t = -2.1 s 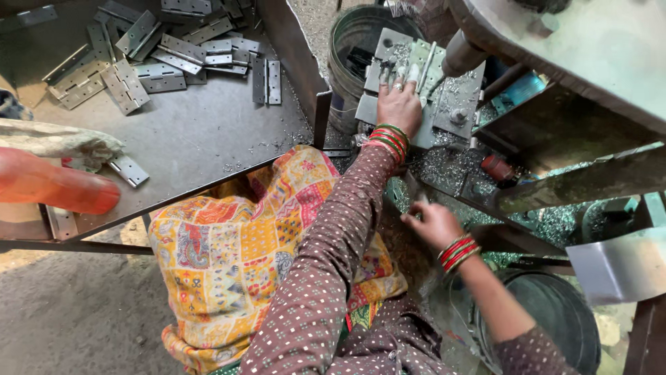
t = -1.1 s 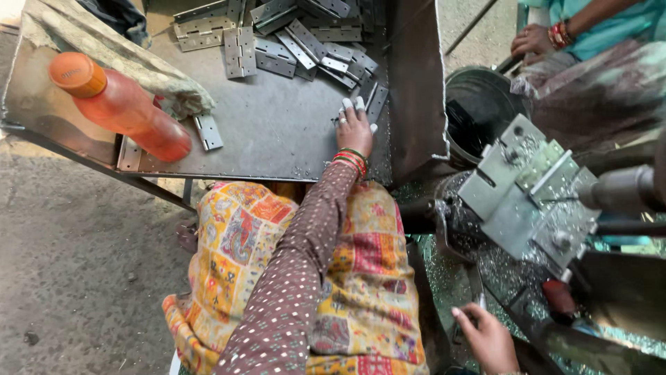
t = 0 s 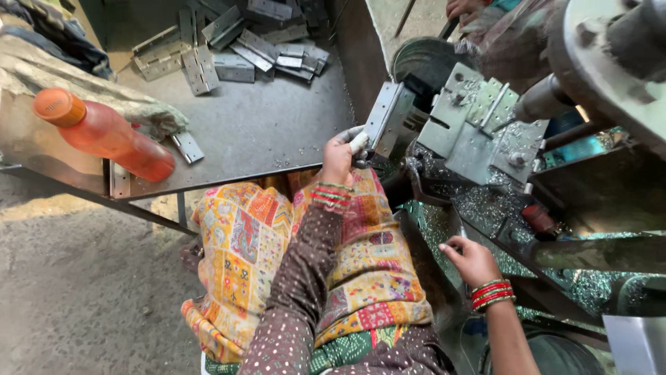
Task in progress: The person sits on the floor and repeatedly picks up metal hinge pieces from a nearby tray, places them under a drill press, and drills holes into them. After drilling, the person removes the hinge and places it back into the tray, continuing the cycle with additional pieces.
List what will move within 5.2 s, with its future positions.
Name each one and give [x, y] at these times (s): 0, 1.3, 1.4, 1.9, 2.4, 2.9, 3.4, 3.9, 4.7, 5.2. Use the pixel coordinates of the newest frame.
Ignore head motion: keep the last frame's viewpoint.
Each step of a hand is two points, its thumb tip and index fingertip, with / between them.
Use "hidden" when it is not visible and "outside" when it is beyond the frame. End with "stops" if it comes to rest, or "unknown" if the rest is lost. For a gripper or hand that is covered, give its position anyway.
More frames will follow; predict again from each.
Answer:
steel butt hinge: [387, 118] [486, 138] [482, 138] [483, 141] [486, 131] [494, 113] [501, 99] [491, 166] [476, 139] [496, 137]
metal drill press lever: [457, 227] [442, 235] [430, 235] [429, 237] [429, 239] [430, 233] [430, 229] [465, 223] [463, 225] [444, 229]
left hand: [367, 133]/[370, 124] [465, 166]/[462, 154] [469, 166]/[463, 152] [469, 173]/[461, 159] [471, 156]/[465, 144] [472, 149]/[469, 141] [474, 132]/[472, 126] [467, 192]/[472, 177] [464, 162]/[450, 142] [472, 162]/[471, 148]
right hand: [441, 245]/[448, 244] [431, 248]/[437, 244] [424, 249]/[428, 243] [421, 258]/[427, 247] [423, 255]/[428, 249] [421, 253]/[427, 249] [423, 249]/[430, 244] [447, 247]/[452, 242] [446, 246]/[454, 242] [433, 249]/[437, 245]

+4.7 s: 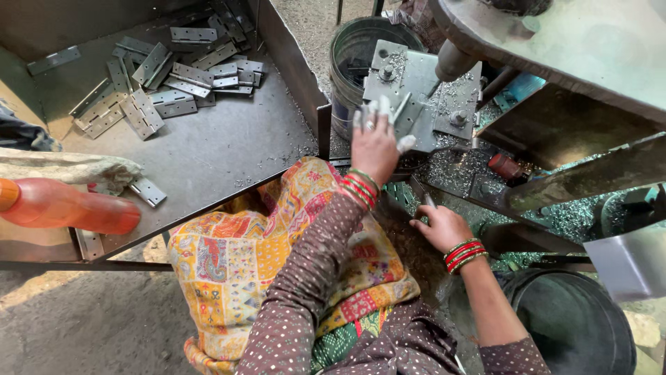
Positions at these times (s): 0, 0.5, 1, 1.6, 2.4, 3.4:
steel butt hinge: [399, 115] [416, 108] [417, 92] [409, 100] [416, 80] [356, 116]
metal drill press lever: [425, 198] [411, 205] [415, 203] [402, 214] [422, 195] hidden
left hand: [403, 138]/[386, 122] [411, 136]/[407, 122] [413, 116]/[409, 112] [407, 129]/[402, 121] [406, 123]/[409, 118] [255, 176]/[240, 166]
right hand: [412, 223]/[421, 216] [405, 228]/[410, 223] [407, 224]/[412, 218] [401, 233]/[404, 225] [412, 228]/[421, 221] [313, 208]/[301, 180]

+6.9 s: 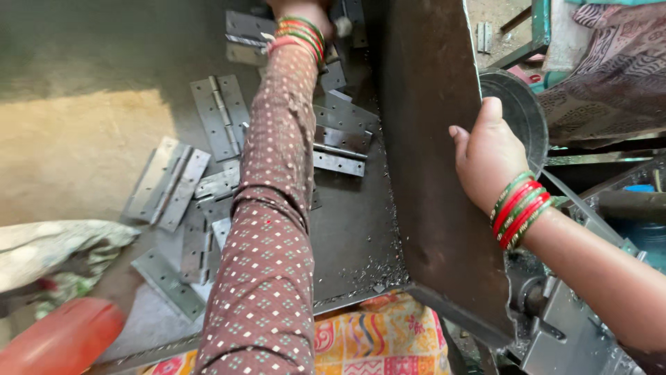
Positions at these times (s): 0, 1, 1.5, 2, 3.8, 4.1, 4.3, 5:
steel butt hinge: hidden hidden hidden hidden [256, 225] [259, 212] [239, 203] outside
pile of steel hinges: [312, 146] [317, 200] [321, 235] [304, 271] stops
left hand: [360, 39]/[335, 19] [313, 74]/[307, 75] [314, 131]/[315, 115] [250, 183]/[250, 159] [247, 238]/[235, 217] [252, 238]/[236, 211] [229, 229]/[225, 211] outside
right hand: [455, 132]/[484, 113] [468, 137]/[496, 126] [475, 124]/[510, 107] [482, 111]/[517, 86] unknown

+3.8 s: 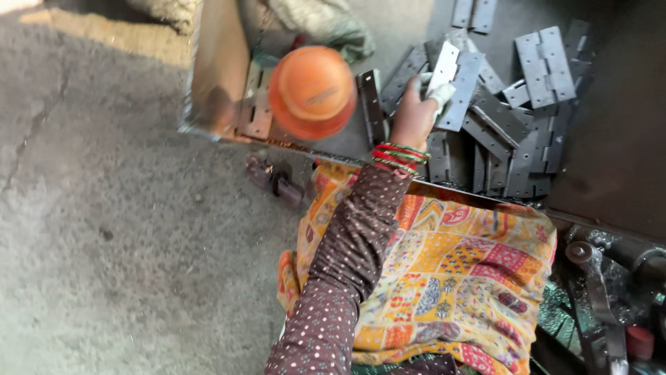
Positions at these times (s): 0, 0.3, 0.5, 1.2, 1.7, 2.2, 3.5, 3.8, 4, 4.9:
steel butt hinge: [455, 85] [463, 76] [440, 67] outside outside outside outside outside outside outside
metal drill press lever: [614, 344] [614, 344] [606, 337] [580, 316] [579, 330] [520, 306] [539, 303] [513, 296] [541, 295] [528, 299]
left hand: [443, 92]/[436, 75] [442, 96]/[440, 70] [419, 86]/[421, 72] [616, 336]/[641, 336] [654, 323]/outside [662, 326]/outside [656, 315]/[663, 298] [652, 314]/[665, 297] [652, 288]/[653, 274] [651, 297]/[661, 282]

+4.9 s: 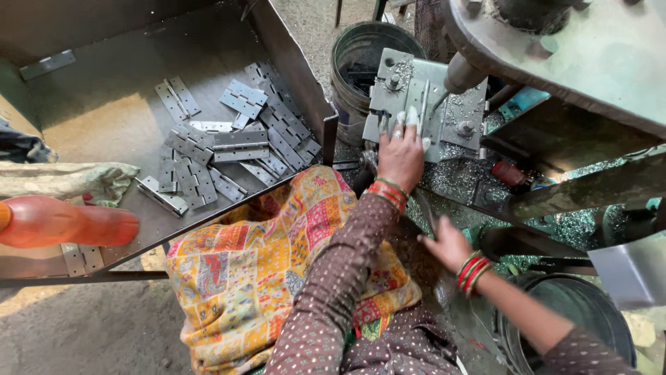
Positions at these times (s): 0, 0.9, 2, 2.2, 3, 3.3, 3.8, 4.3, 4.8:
steel butt hinge: [424, 107] [429, 80] [385, 133] [402, 138] [420, 132] [416, 111] [419, 102] [422, 85] [424, 80]
metal drill press lever: [429, 216] [415, 224] [432, 214] [432, 214] [422, 225] [414, 229] [416, 227] [420, 225] [428, 216]
left hand: [413, 147]/[412, 134] [416, 117]/[415, 111] [413, 144]/[402, 123] [418, 172]/[392, 144] [416, 151]/[411, 139] [412, 133]/[408, 126] [415, 135]/[412, 128] [413, 124]/[412, 116] [281, 151]/[267, 132]
right hand: [423, 235]/[442, 223] [408, 236]/[426, 226] [422, 228]/[440, 224] [422, 229]/[442, 224] [415, 243]/[434, 233] [406, 240]/[423, 231] [409, 241]/[425, 234] [413, 239]/[430, 236] [419, 239]/[443, 242]

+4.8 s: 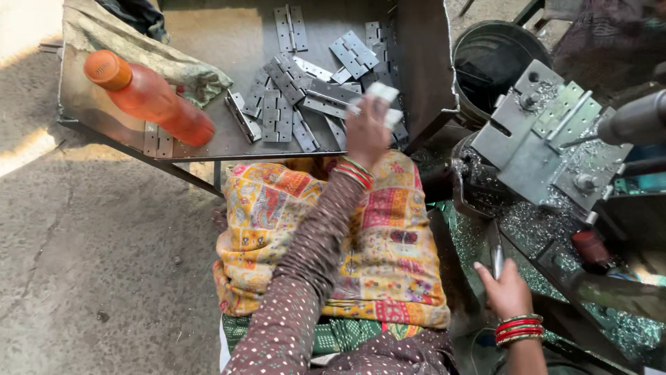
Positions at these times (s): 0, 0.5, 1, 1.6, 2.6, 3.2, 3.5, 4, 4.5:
steel butt hinge: [331, 99] [338, 95] [399, 132] [536, 173] [547, 151] [552, 145] [564, 131] [564, 130] [573, 117]
metal drill press lever: [495, 250] [493, 251] [490, 246] [504, 248] [477, 246] [486, 252] [484, 253] [475, 252] [474, 255]
left hand: [385, 124]/[383, 99] [325, 97]/[336, 83] [398, 127]/[393, 98] [525, 207]/[522, 181] [531, 189]/[522, 173] [527, 178]/[525, 166] [541, 161]/[541, 149] [538, 168]/[535, 158] [540, 153]/[536, 146]
right hand: [476, 268]/[498, 282] [477, 264]/[496, 273] [475, 260]/[497, 265] [486, 259]/[509, 266] [461, 262]/[481, 262] [470, 264]/[494, 263] [470, 262]/[489, 268] [463, 264]/[481, 268] [464, 262]/[481, 269]

